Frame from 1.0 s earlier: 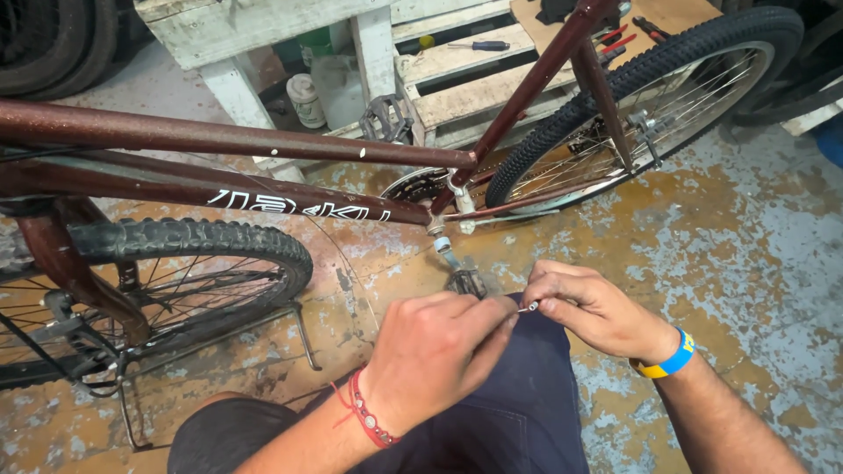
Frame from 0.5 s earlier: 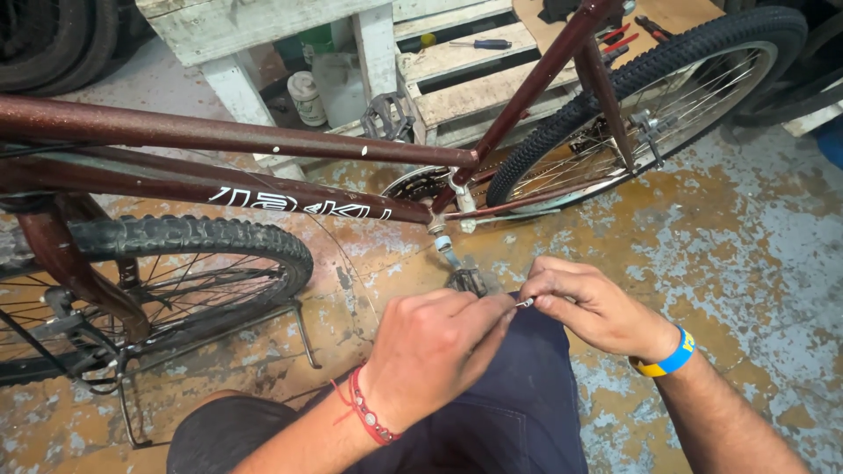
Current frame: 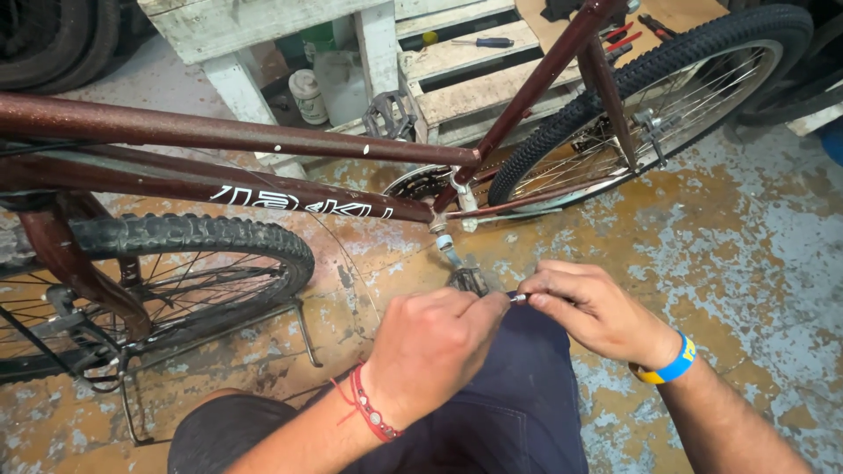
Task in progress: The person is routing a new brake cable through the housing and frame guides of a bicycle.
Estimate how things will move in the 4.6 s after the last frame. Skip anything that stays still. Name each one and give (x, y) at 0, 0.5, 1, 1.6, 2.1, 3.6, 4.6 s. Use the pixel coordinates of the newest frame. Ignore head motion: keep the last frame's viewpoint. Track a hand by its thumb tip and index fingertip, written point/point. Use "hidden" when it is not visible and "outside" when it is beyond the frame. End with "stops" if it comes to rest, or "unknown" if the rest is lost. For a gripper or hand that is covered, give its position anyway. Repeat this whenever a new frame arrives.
black cable housing with silver tip: (527, 298) (641, 300) (641, 305) (627, 317) (627, 325) (634, 320) hidden
thin steel brake cable: (362, 282) (363, 276) (358, 275) (360, 275) (363, 280) (529, 292) outside
left hand: (496, 309)/(498, 304) (502, 313)/(501, 302) (471, 322)/(474, 309) (476, 329)/(472, 323) (479, 337)/(474, 333) (535, 203)/(533, 204) outside
right hand: (534, 297)/(522, 300) (529, 312)/(518, 303) (524, 319)/(515, 308) (514, 336)/(503, 323) (513, 337)/(503, 326) (627, 323)/(616, 329) outside

